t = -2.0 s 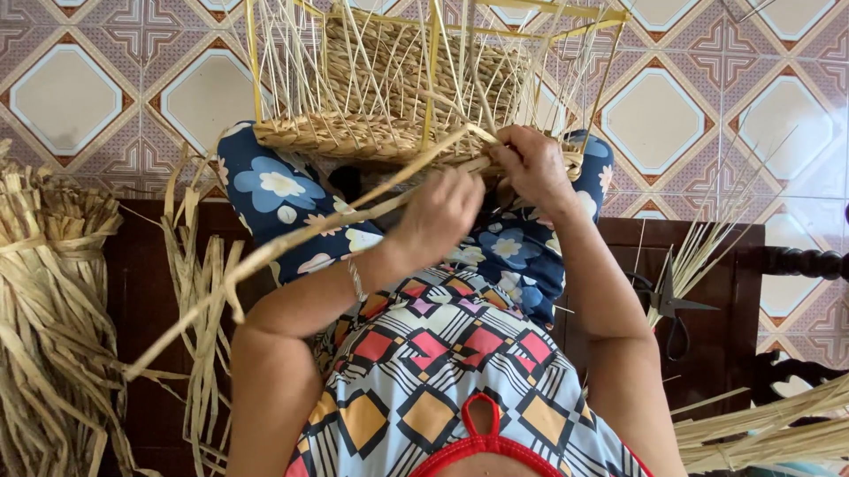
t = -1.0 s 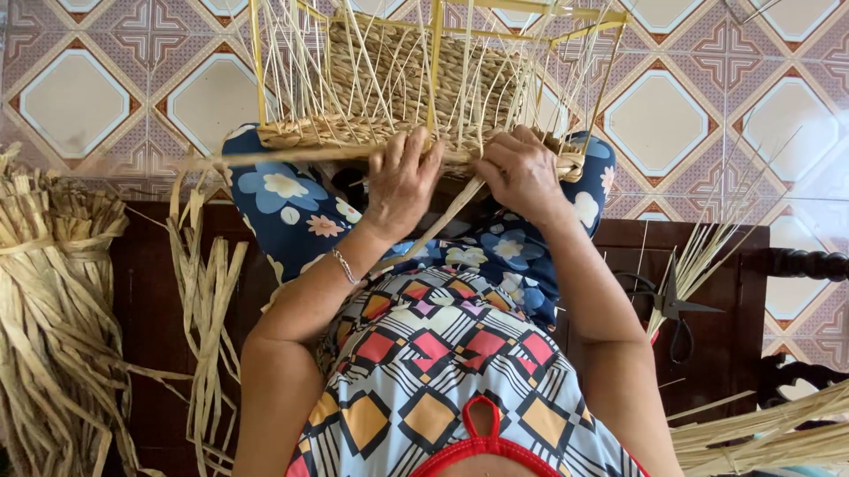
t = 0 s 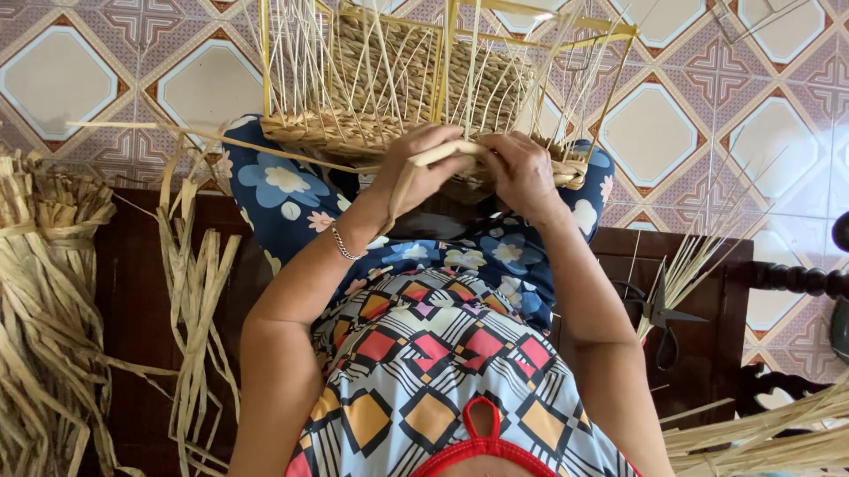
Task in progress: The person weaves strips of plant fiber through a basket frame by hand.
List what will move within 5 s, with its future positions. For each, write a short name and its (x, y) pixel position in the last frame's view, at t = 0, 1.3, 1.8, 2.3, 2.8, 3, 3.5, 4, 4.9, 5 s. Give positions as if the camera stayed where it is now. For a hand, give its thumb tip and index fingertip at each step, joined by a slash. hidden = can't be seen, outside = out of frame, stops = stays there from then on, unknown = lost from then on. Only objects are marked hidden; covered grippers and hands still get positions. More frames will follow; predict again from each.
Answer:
left hand: (467, 153)/(459, 139) (396, 153)/(392, 143) (401, 164)/(387, 161) (418, 156)/(410, 152) (440, 129)/(434, 95) (440, 136)/(441, 140) (405, 141)/(417, 115) (390, 173)/(408, 147) (425, 116)/(433, 101) (432, 113)/(439, 112)
right hand: (480, 154)/(479, 143) (464, 155)/(470, 147) (464, 132)/(483, 117) (462, 169)/(455, 146) (470, 151)/(469, 143) (466, 148)/(464, 138) (449, 161)/(450, 149) (452, 134)/(461, 118) (452, 125)/(456, 111) (446, 125)/(447, 120)

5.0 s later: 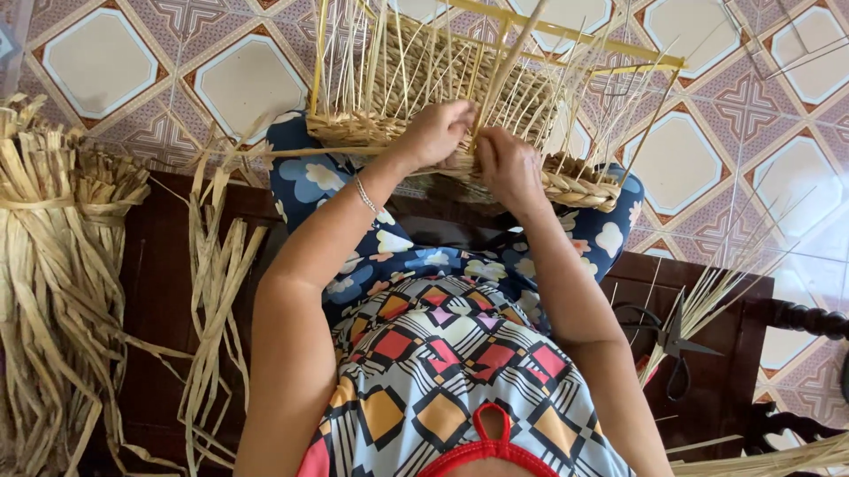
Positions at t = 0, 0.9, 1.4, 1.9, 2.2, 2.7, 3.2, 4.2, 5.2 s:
yellow basket frame with woven rim: (478, 103) (478, 108) (476, 111) (471, 112) (471, 113) (475, 106) (478, 112) (480, 110) (436, 91)
left hand: (469, 124)/(475, 123) (427, 171)/(417, 163) (425, 162)/(431, 176) (397, 195)/(388, 177) (407, 170)/(394, 163) (452, 144)/(437, 149) (453, 216)/(449, 193) (418, 133)/(408, 128) (208, 220)/(199, 212)
right hand: (483, 137)/(484, 132) (481, 139)/(488, 118) (468, 133)/(483, 125) (465, 146)/(460, 137) (449, 169)/(454, 156) (467, 161)/(468, 145) (450, 152)/(453, 152) (447, 142)/(452, 132) (457, 137)/(457, 133)

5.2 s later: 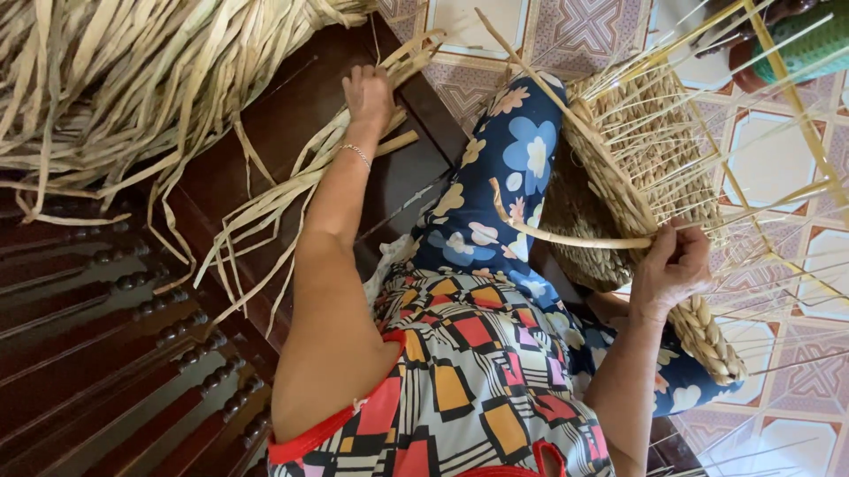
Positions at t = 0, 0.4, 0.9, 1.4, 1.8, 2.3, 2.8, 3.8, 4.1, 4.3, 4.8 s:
yellow basket frame with woven rim: (696, 179) (702, 179) (726, 222) (737, 231) (723, 232) (733, 227) (729, 225) (729, 229) (738, 232) (726, 227) (743, 231)
dried plant fiber strip: hidden (376, 79) (388, 26) (556, 142) (540, 136) (508, 152) (511, 192) (518, 262) (514, 265) (602, 230) (520, 42)
left hand: (383, 92)/(382, 79) (381, 83)/(376, 62) outside (668, 243)/(680, 227) (655, 235)/(649, 234) (644, 220)/(652, 205) (668, 207)/(659, 202) (597, 195)/(590, 192) (622, 248)/(623, 222) (580, 232)/(585, 220) (647, 232)/(663, 220)
right hand: (673, 227)/(676, 223) (671, 231)/(675, 227) (678, 239)/(683, 235) (665, 258)/(672, 263) (673, 244)/(678, 249) (678, 225)/(681, 215) (673, 236)/(675, 229) (666, 215)/(659, 226) (670, 208)/(745, 202) (653, 204)/(659, 205) (663, 226)/(670, 213)

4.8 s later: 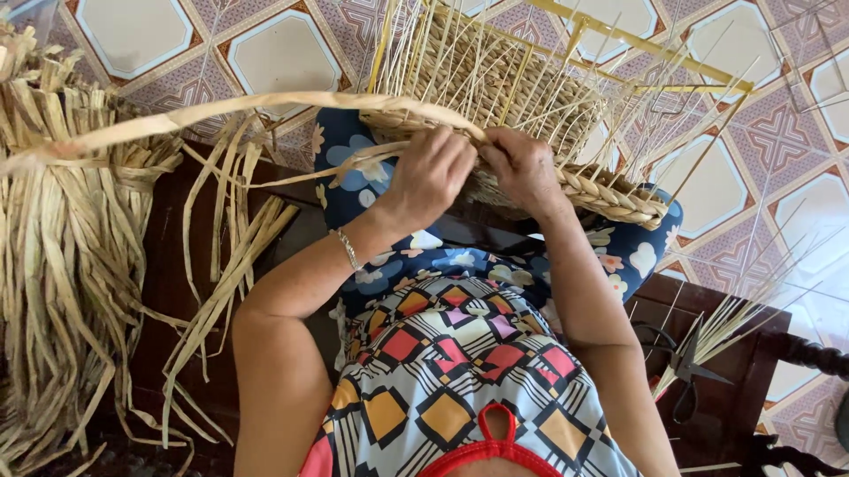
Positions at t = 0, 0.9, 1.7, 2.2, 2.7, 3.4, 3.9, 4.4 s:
yellow basket frame with woven rim: (537, 109) (539, 110) (535, 105) (533, 104) (535, 99) (540, 102) (536, 99) (574, 87)
dried plant fiber strip: (245, 103) (319, 68) (339, 126) (292, 109) (322, 168) (375, 208) (383, 193) (412, 210)
left hand: (469, 164)/(471, 147) (427, 131)/(422, 89) (419, 182)/(411, 168) (448, 128)/(447, 119) (431, 102)/(441, 110) (414, 127)/(398, 121) (408, 119)/(385, 115) (429, 129)/(413, 136)
right hand: (488, 146)/(484, 132) (468, 149)/(466, 143) (465, 121)/(464, 121) (461, 135)/(462, 130) (466, 134)/(458, 128) (447, 126)/(454, 138) (653, 174)/(667, 165) (709, 131)/(746, 118)

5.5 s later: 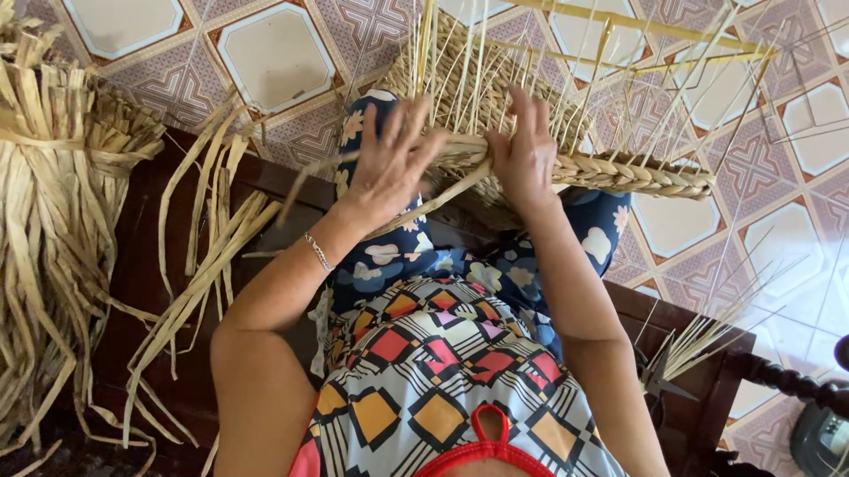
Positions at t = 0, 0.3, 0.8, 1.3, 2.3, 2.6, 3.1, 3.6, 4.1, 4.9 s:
yellow basket frame with woven rim: (577, 106) (581, 105) (581, 106) (584, 108) (579, 109) (577, 109) (578, 110) (563, 106) (545, 109) (567, 97)
dried plant fiber strip: (405, 219) (386, 220) (322, 77) (364, 120) hidden hidden (404, 259) (397, 245) (406, 240) (396, 253)
dried plant fiber strip: hidden hidden hidden hidden hidden hidden hidden hidden (169, 174) (265, 141)
left hand: (435, 174)/(430, 133) (459, 165)/(463, 139) (478, 125)/(473, 120) (481, 182)/(479, 161) (460, 147)/(454, 133) (463, 138)/(462, 131) (460, 184)/(460, 174) (414, 155)/(399, 155) (237, 138)/(235, 146) (272, 146)/(264, 152)
right hand: (494, 125)/(512, 87) (490, 142)/(483, 134) (493, 145)/(492, 137) (478, 149)/(479, 147) (466, 164)/(462, 142) (472, 150)/(470, 140) (462, 143)/(462, 137) (461, 135)/(465, 140) (462, 131)/(462, 134) (471, 133)/(474, 135)

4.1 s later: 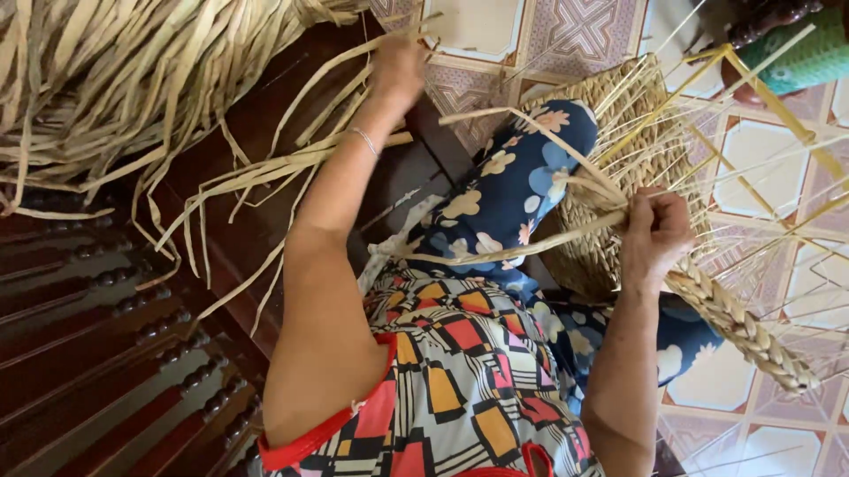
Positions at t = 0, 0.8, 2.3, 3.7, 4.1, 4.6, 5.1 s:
yellow basket frame with woven rim: (743, 232) (771, 234) (783, 249) (787, 243) (789, 238) (782, 238) (784, 231)
dried plant fiber strip: (515, 250) (499, 256) (531, 251) (683, 123) hidden hidden hidden
dried plant fiber strip: (348, 56) (493, 96) (516, 149) (474, 158) (457, 170) (437, 184) (483, 123)
left hand: (422, 63)/(415, 68) (487, 102)/(472, 101) (624, 215)/(634, 200) (634, 181)/(621, 179) (606, 172)/(627, 150) (589, 215)/(593, 172) (572, 160)/(576, 155)
right hand: (641, 196)/(640, 199) (646, 203)/(648, 206) (627, 229)/(640, 232) (641, 204)/(643, 198) (620, 195)/(620, 185) (630, 171)/(654, 160) (619, 184)/(617, 170)

